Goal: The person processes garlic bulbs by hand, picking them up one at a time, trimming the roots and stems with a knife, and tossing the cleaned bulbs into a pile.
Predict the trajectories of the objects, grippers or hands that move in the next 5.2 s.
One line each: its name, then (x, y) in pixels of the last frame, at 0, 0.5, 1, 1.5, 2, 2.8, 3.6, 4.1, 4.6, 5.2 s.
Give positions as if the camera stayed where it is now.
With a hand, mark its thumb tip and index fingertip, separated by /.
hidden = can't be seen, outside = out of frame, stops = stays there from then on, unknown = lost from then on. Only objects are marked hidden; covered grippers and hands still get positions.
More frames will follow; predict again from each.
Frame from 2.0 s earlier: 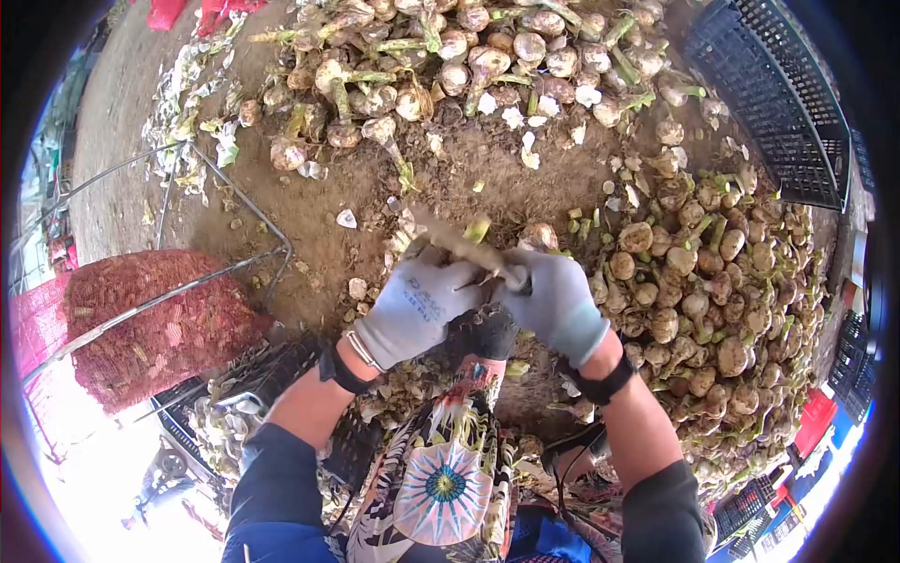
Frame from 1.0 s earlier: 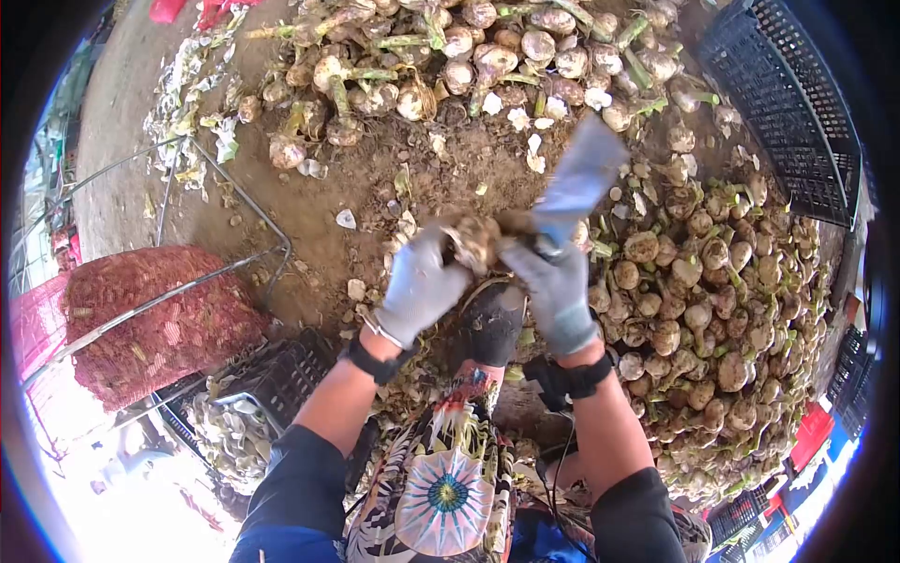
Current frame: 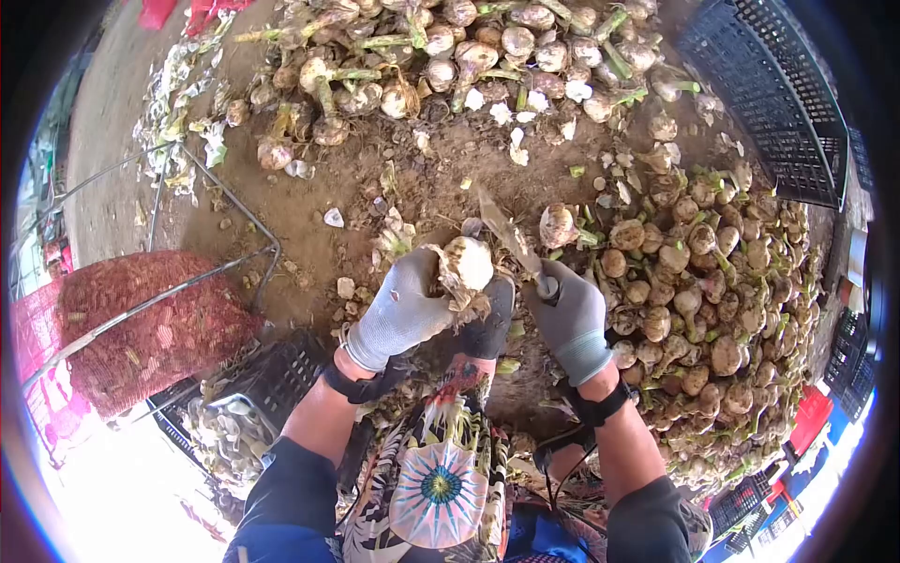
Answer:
cleaver knife: (512, 239) (526, 237) (552, 236) (552, 220) (565, 220) (458, 307) (515, 263) (557, 246) (555, 201) (451, 302)
garlic bulb with stem: (465, 265) (577, 298) hidden hidden hidden hidden hidden hidden hidden hidden
pinkish garlic bulb: (274, 153) (274, 153) (300, 172) (447, 260) (473, 258) (469, 267) (601, 323) hidden hidden hidden
dirty garlic bulb: (330, 131) (330, 131) (330, 131) (330, 131) (330, 131) (330, 131) (330, 131) (384, 179) (468, 257) (470, 264)
left hand: (483, 298)/(483, 257) (548, 373)/(595, 344) (292, 156)/(295, 157) (408, 258)/(401, 226) (495, 293)/(484, 240) (476, 318)/(467, 253) (574, 401)/(638, 362) (326, 160)/(318, 124) (491, 291)/(484, 231) (475, 311)/(459, 245)
right hand: (536, 286)/(540, 264) (539, 296)/(526, 278) (523, 288)/(525, 282) (507, 274)/(508, 256) (502, 268)/(503, 251) (523, 306)/(519, 283) (524, 305)/(527, 295) (531, 295)/(535, 290) (489, 260)/(489, 237) (510, 316)/(506, 282)

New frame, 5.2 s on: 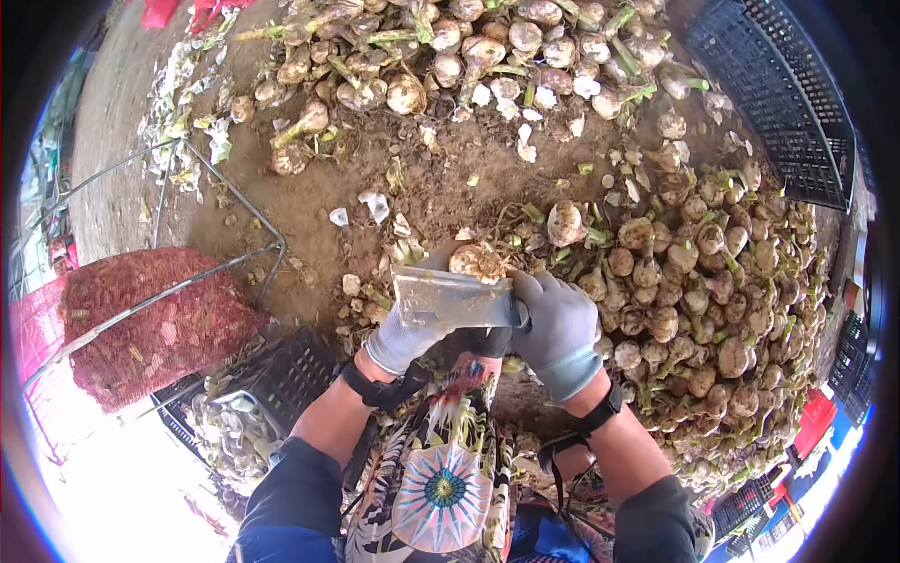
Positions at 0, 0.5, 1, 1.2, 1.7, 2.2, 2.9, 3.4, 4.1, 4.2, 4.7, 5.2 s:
cleaver knife: (457, 300) (514, 246) (553, 259) (583, 244) (551, 200) (461, 301) (467, 307) (593, 222) (531, 282) (571, 256) (574, 201) (456, 290)
brown garlic bulb: (290, 158) (290, 158) (290, 158) (326, 177) (452, 247) (473, 260) (483, 272) (498, 299) hidden hidden hidden hidden
pale garlic bulb with stem: (312, 117) (312, 117) (312, 117) (312, 117) (312, 117) (312, 117) (312, 117) (312, 117) (312, 117) (326, 127) (376, 168) (472, 249)
left hand: (482, 310)/(466, 242) (480, 310)/(498, 287) (449, 212)/(470, 175) (303, 178)/(309, 147) (469, 274)/(437, 200) (461, 309)/(450, 246) (464, 317)/(455, 254) (470, 276)/(475, 251) (499, 213)/(498, 162) (351, 113)/(336, 90) (394, 192)/(379, 160) (478, 286)/(470, 230)
right hand: (517, 315)/(513, 280) (528, 292)/(531, 271) (535, 307)/(536, 301) (549, 295)/(549, 286) (493, 260)/(493, 245) (521, 318)/(519, 293) (504, 322)/(513, 293) (527, 284)/(516, 266) (516, 319)/(519, 300) (541, 306)/(540, 298) (522, 262)/(523, 248) (525, 303)/(514, 268)

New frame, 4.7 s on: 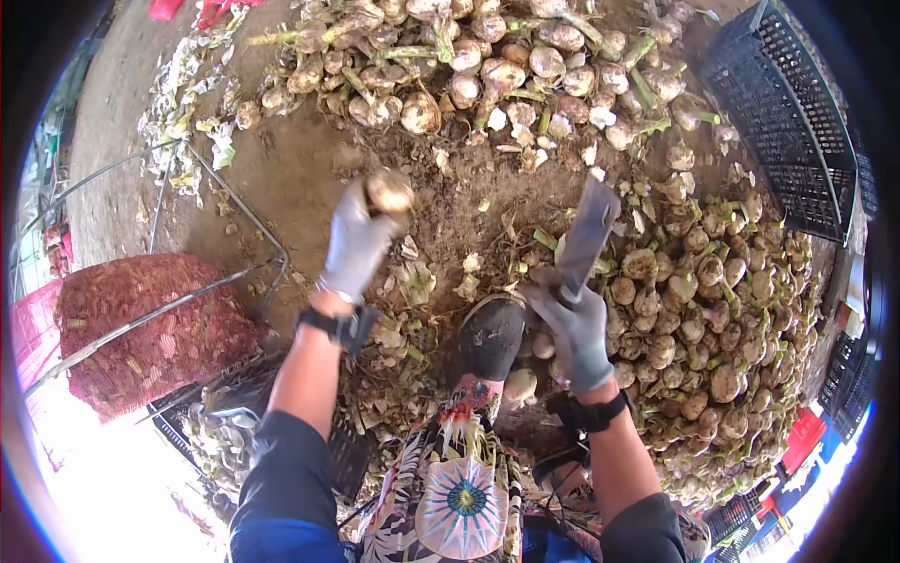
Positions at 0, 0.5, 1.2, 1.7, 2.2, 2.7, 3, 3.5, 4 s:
cleaver knife: (586, 236) (468, 321) (474, 332) (541, 278) (607, 244) (661, 215) (625, 236) (612, 219) (501, 315)
pale garlic bulb with stem: (390, 191) (487, 284) (494, 299) (498, 323) (641, 268) hidden hidden hidden hidden
left hand: (407, 217)/(392, 182) (489, 316)/(483, 260) (490, 336)/(485, 274) (510, 345)/(504, 294) (616, 321)/(658, 282) (497, 292)/(500, 247) (372, 175)/(365, 131) (542, 296)/(515, 231) (514, 318)/(507, 272)
right hand: (532, 295)/(534, 280) (533, 335)/(525, 302) (537, 341)/(533, 316) (548, 329)/(554, 305) (530, 315)/(530, 305) (603, 246)/(612, 227) (588, 271)/(595, 256) (556, 270)/(545, 252) (559, 335)/(556, 304)

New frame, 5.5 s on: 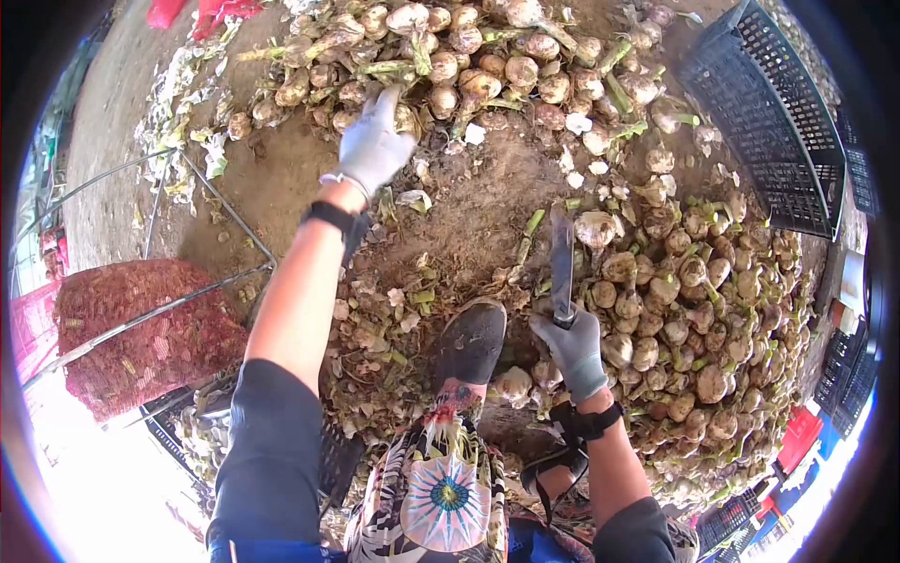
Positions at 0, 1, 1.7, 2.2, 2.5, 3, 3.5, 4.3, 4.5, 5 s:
cleaver knife: (561, 265) (469, 313) (516, 271) (527, 261) (514, 275) (579, 271) (583, 227) (476, 324) (481, 327) (592, 256)
yellowish garlic bulb: (402, 120) (492, 279) (474, 287) (483, 294) (459, 307) hidden hidden hidden hidden hidden
white garlic bulb with green stem: (394, 212) (394, 212) (394, 212) (394, 212) (394, 212) (389, 206) (487, 285) (484, 289) (486, 293) (505, 326)
left hand: (407, 137)/(406, 91) (494, 323)/(488, 259) (473, 334)/(490, 328) (493, 292)/(491, 279) (462, 295)/(463, 280) (422, 209)/(384, 180) (485, 307)/(477, 248) (476, 334)/(467, 276) (481, 337)/(478, 282) (483, 298)/(490, 273)
right hand: (531, 321)/(533, 313) (529, 334)/(526, 303) (520, 311)/(525, 296) (499, 309)/(502, 291) (512, 316)/(514, 305) (536, 315)/(537, 307) (516, 278)/(510, 259) (532, 344)/(532, 327) (532, 343)/(531, 322) (532, 314)/(522, 301)

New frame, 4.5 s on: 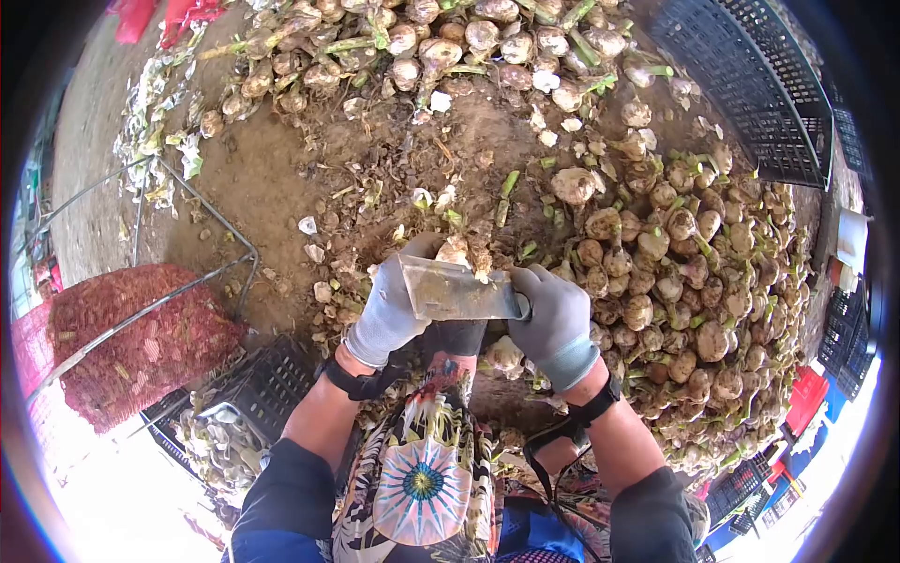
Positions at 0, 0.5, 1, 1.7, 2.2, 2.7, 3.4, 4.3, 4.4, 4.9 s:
cleaver knife: (458, 291) (568, 207) (522, 233) (708, 220) (702, 217) hidden (787, 43) (795, 54) hidden (652, 184)
white garlic bulb with green stem: (458, 255) (481, 287) (544, 283) hidden hidden hidden hidden hidden hidden hidden
large garlic bulb with roots: hidden hidden hidden hidden hidden hidden hidden (508, 123) (497, 130) (506, 207)
left hand: (458, 301)/(449, 244) (455, 260)/(460, 233) (541, 321)/(552, 297) (647, 52)/(657, 13) (592, 59)/(591, 41) (467, 165)/(460, 143) outside (483, 137)/(485, 114) (469, 148)/(475, 122) (490, 254)/(484, 192)
right hand: (514, 305)/(510, 282) (509, 273)/(499, 261) (509, 315)/(519, 296) (660, 244)/(660, 229) (669, 236)/(662, 225) (804, 103)/(800, 98) (766, 57)/(763, 66) (768, 61)/(770, 80) (774, 61)/(775, 74) (567, 252)/(570, 223)

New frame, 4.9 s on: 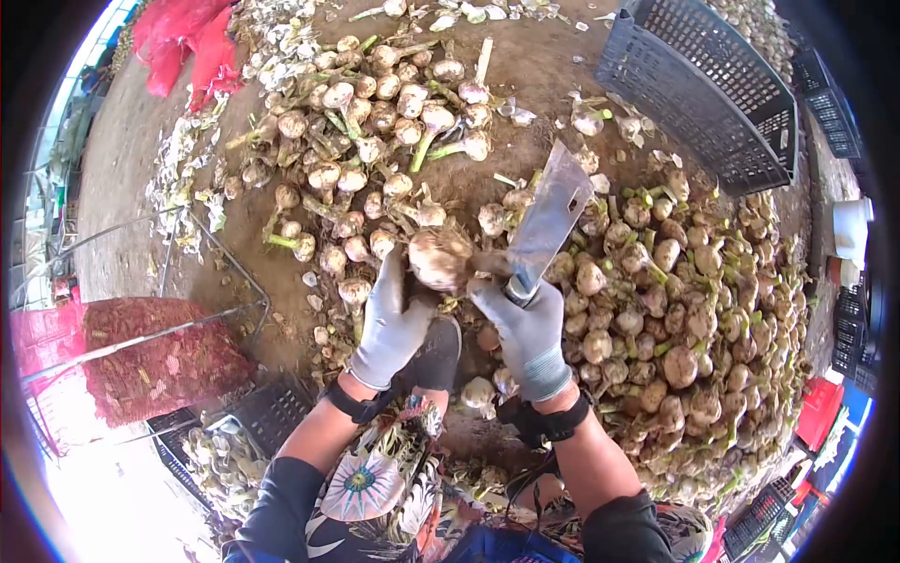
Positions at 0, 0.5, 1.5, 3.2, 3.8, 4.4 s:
cleaver knife: (546, 221) (411, 380) (412, 374) (508, 301) (501, 352) (580, 304)
large garlic bulb with roots: (440, 258) (434, 323) (423, 334) (421, 364) (404, 359) hidden
round garlic bulb: (479, 264) (479, 264) (479, 264) (479, 264) (479, 264) (496, 321)
left hand: (426, 294)/(421, 247) (411, 368)/(398, 318) (401, 378)/(406, 313) (394, 343)/(392, 317) (411, 371)/(420, 326) (489, 342)/(482, 300)
right hand: (471, 285)/(477, 264) (470, 406)/(470, 371) (464, 381)/(461, 351) (451, 358)/(444, 340) (483, 391)/(490, 386) (516, 333)/(513, 319)

